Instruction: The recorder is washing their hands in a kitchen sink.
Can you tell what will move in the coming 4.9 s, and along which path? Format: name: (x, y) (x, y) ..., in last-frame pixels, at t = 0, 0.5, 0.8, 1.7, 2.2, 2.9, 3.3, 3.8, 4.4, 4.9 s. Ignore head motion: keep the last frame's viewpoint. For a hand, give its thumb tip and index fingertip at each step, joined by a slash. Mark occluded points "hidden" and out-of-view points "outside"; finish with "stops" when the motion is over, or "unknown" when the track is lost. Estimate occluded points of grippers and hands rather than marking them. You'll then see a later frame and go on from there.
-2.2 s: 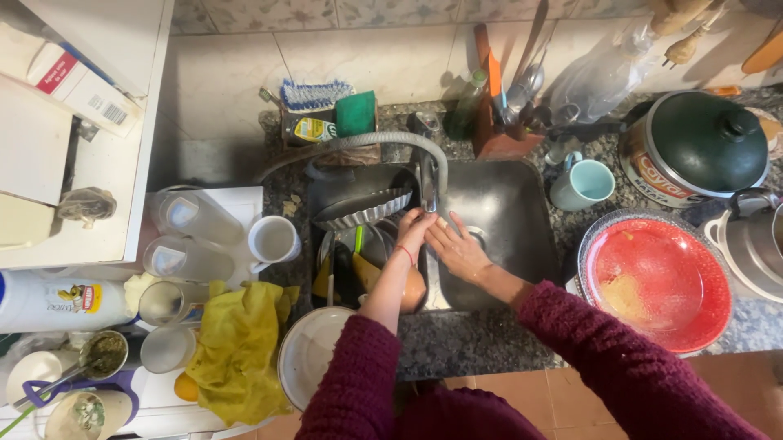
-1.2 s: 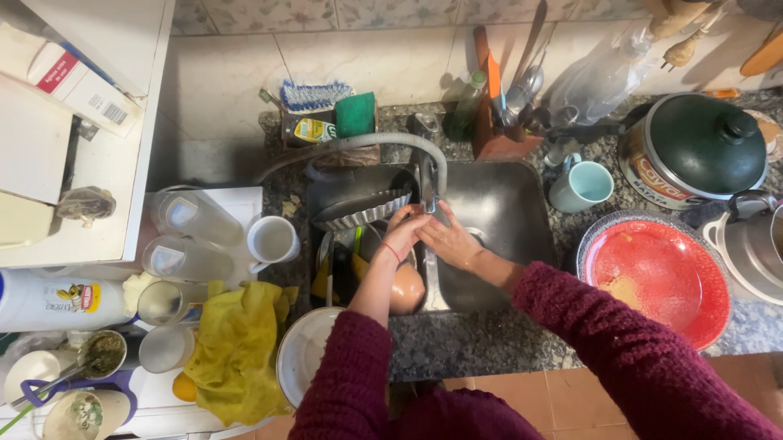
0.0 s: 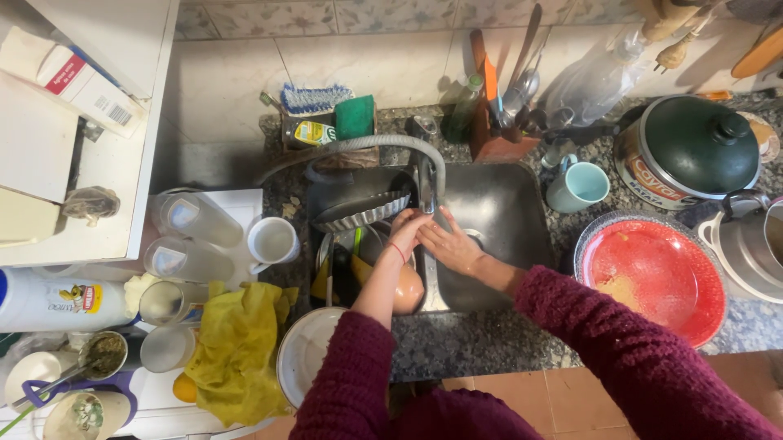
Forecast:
left hand: (427, 214)/(424, 211) (426, 217)/(424, 208) (423, 219)/(423, 208) (429, 221)/(423, 203) (427, 222)/(420, 203) (421, 215)/(423, 208) (422, 214)/(421, 214) (418, 218)/(425, 219) (421, 208)/(412, 191) (455, 220)/(463, 209)
right hand: (434, 247)/(418, 229) (437, 247)/(419, 227) (440, 247)/(419, 227) (439, 245)/(419, 227) (437, 244)/(417, 224) (436, 247)/(416, 228) (432, 252)/(411, 235) (425, 256)/(408, 245) (421, 236)/(411, 230) (413, 209)/(408, 197)

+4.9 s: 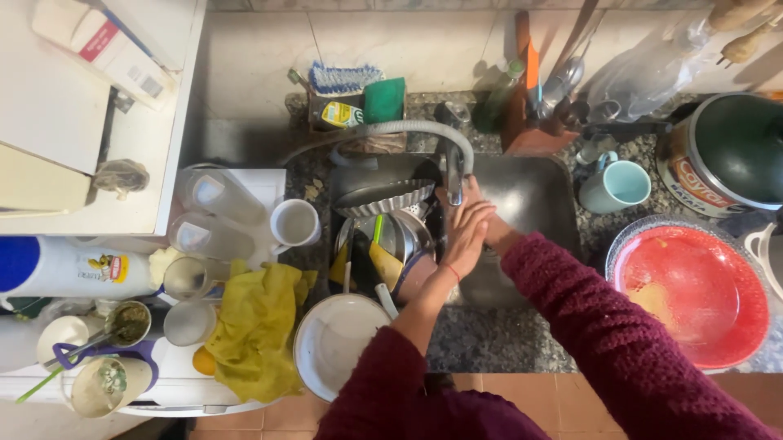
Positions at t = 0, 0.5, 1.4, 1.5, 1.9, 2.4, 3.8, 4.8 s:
left hand: (485, 222)/(494, 210) (444, 227)/(466, 233) (486, 240)/(470, 229) (486, 229)/(486, 228) (459, 199)/(462, 218) (490, 219)/(468, 189) (404, 198)/(437, 177) (406, 207)/(424, 184)
right hand: (438, 205)/(434, 192) (457, 178)/(452, 175) (473, 182)/(469, 178) (476, 183)/(471, 179) (483, 183)/(469, 177) (490, 180)/(466, 173) (451, 231)/(441, 234) (471, 218)/(436, 234)

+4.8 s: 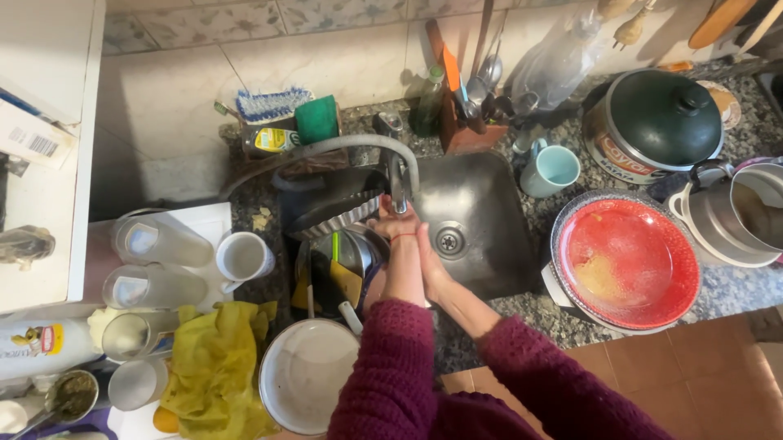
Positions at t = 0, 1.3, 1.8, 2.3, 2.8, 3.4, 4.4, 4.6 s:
left hand: (366, 220)/(379, 194) (406, 216)/(401, 213) (409, 249)/(417, 211) (406, 251)/(423, 230) (399, 248)/(401, 235) (402, 261)/(410, 240) (393, 270)/(403, 224) (390, 264)/(397, 223)
right hand: (425, 223)/(395, 243) (410, 213)/(405, 216) (406, 214)/(408, 203) (410, 211)/(411, 208) (392, 222)/(402, 216) (405, 209)/(400, 213) (406, 209)/(402, 213) (400, 218)/(397, 219)

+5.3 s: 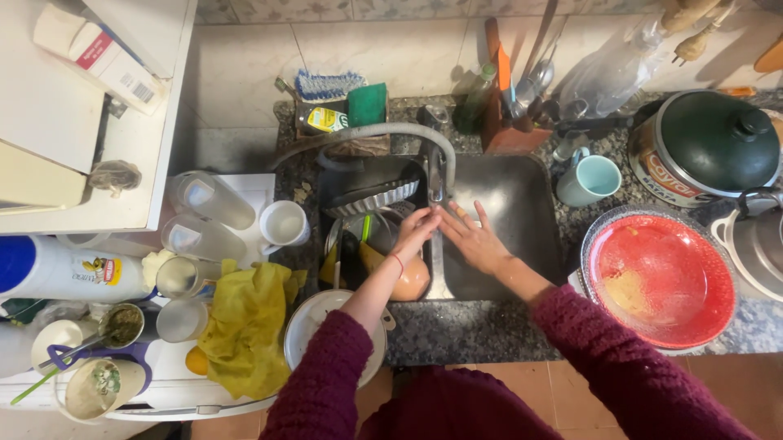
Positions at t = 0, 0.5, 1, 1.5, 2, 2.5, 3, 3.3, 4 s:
left hand: (436, 217)/(434, 210) (439, 215)/(442, 211) (445, 210)/(447, 207) (441, 213)/(450, 209) (436, 206)/(448, 214) (443, 209)/(449, 214) (458, 221)/(450, 200) (452, 225)/(448, 210) (442, 233)/(430, 191)
right hand: (467, 243)/(436, 216) (470, 243)/(439, 219) (462, 245)/(435, 224) (465, 246)/(436, 224) (474, 248)/(443, 228) (462, 255)/(439, 222) (542, 189)/(479, 187) (494, 182)/(467, 182) (460, 179)/(460, 131)

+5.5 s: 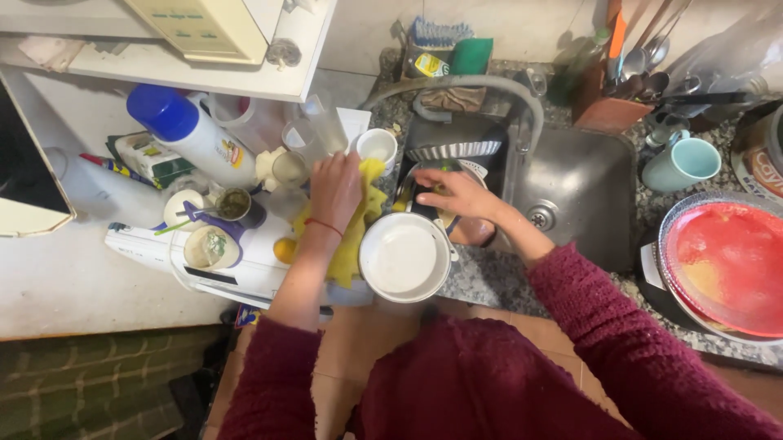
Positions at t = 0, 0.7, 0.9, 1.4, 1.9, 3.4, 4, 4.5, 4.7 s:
large yellow cloth: (346, 220) (504, 164) (510, 205) (553, 213) (573, 242) (639, 196) (675, 145) (525, 163) (586, 177)
left hand: (358, 172)/(356, 161) (474, 182)/(485, 175) (499, 203)/(516, 190) (548, 195)/(562, 186) (573, 196)/(582, 194) (600, 159)/(609, 130) (556, 128)/(585, 98) (535, 142)/(557, 122) (564, 137)/(567, 116)
right hand: (422, 201)/(416, 180) (513, 194)/(508, 156) (516, 253)/(491, 199) (658, 118)/(604, 73) (584, 75)/(581, 66) (652, 123)/(600, 76) (609, 158)/(589, 108) (601, 162)/(601, 106) (553, 177)/(562, 128)

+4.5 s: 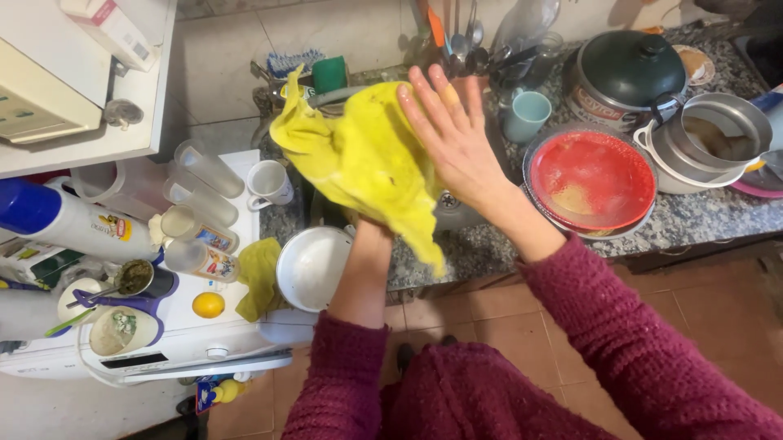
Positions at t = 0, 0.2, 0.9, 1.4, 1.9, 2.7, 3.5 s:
large yellow cloth: (367, 159) (428, 154) (432, 148) (464, 166) (419, 171) (466, 260) (473, 259)
left hand: (388, 139)/(401, 115) (409, 127)/(408, 108) (405, 122)/(410, 116) (482, 101)/(512, 88) (419, 101)/(448, 71) (443, 209)/(427, 169) (453, 223)/(426, 145)
right hand: (430, 138)/(400, 92) (408, 163)/(395, 120) (418, 156)/(414, 128) (458, 169)/(451, 148) (471, 140)/(451, 124) (465, 282)/(448, 247) (469, 195)/(480, 137)

